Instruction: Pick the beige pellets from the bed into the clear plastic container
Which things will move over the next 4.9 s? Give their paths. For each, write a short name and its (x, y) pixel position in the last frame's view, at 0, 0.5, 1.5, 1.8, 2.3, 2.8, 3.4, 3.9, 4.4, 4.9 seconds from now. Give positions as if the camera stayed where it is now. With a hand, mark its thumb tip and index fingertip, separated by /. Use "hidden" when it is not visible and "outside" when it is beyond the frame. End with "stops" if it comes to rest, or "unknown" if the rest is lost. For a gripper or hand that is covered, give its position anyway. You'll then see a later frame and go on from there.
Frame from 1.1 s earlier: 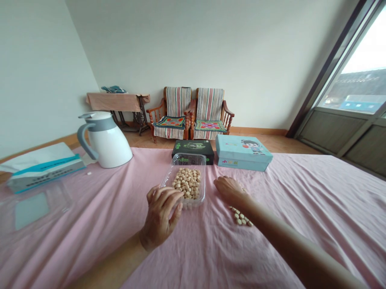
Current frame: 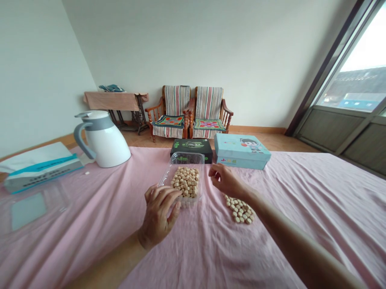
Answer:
left hand: (178, 204)/(183, 195) (177, 203)/(183, 195) (183, 207)/(189, 195) (240, 228)/(245, 227) (248, 208)/(250, 210) (204, 168)/(207, 167) (230, 207)/(234, 208) (209, 171)/(210, 171) (230, 204)/(233, 206) (215, 176)/(218, 177)
right hand: (216, 179)/(211, 179) (229, 183)/(222, 183) (243, 170)/(241, 174) (252, 173)/(248, 177) (249, 175)/(247, 178) stops

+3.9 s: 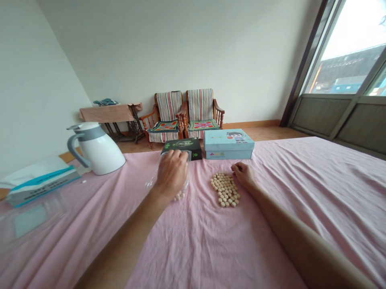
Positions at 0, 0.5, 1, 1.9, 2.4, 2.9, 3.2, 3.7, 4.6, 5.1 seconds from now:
left hand: (189, 163)/(192, 163) (215, 192)/(220, 194) (196, 166)/(198, 167) (200, 172)/(204, 173) (218, 194)/(222, 196) (208, 177)/(212, 177) (194, 164)/(196, 161) (214, 190)/(218, 189) (212, 188)/(217, 189) (209, 177)/(214, 177)

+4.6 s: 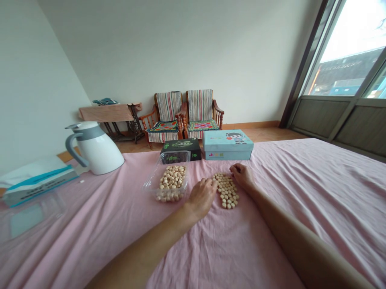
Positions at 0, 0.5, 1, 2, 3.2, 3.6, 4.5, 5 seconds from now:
left hand: (211, 189)/(216, 190) (208, 178)/(213, 178) (216, 192)/(220, 193) (219, 194)/(224, 193) (212, 183)/(218, 182) (209, 183)/(215, 183) (219, 195)/(221, 197) (196, 164)/(198, 165)

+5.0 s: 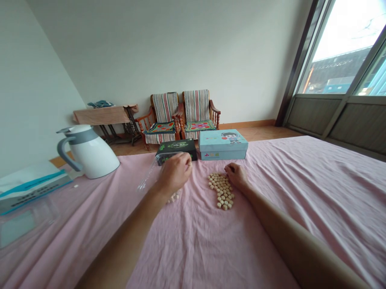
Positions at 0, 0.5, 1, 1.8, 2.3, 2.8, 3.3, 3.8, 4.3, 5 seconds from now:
beige pellet: (219, 206) (208, 190) (198, 174) hidden hidden hidden hidden hidden hidden hidden
left hand: (191, 166)/(192, 166) (221, 205)/(219, 202) (199, 177)/(202, 176) (212, 190)/(216, 191) (189, 165)/(193, 164) (209, 186)/(214, 188) (202, 173)/(206, 173) (213, 185)/(216, 188) (206, 174)/(207, 174) (215, 185)/(217, 187)

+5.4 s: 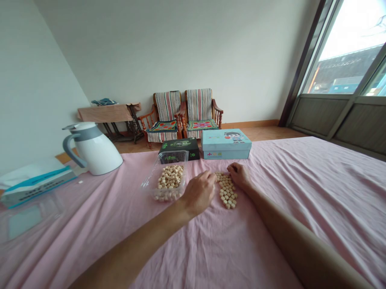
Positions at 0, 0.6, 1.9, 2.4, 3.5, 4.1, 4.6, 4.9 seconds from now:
left hand: (212, 184)/(214, 185) (215, 185)/(219, 187) (215, 182)/(218, 182) (207, 173)/(210, 172) (201, 170)/(203, 171) (219, 197)/(225, 198) (196, 167)/(200, 167) (209, 179)/(214, 179)

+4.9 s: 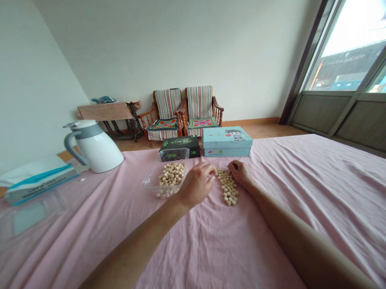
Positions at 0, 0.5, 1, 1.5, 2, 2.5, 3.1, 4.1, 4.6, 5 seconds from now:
left hand: (210, 176)/(214, 177) (222, 194)/(226, 195) (200, 165)/(203, 164) (228, 203)/(230, 202) (192, 157)/(191, 158) (228, 200)/(231, 200) (197, 161)/(197, 160) (192, 158)/(196, 155) (224, 195)/(229, 196) (214, 178)/(217, 178)

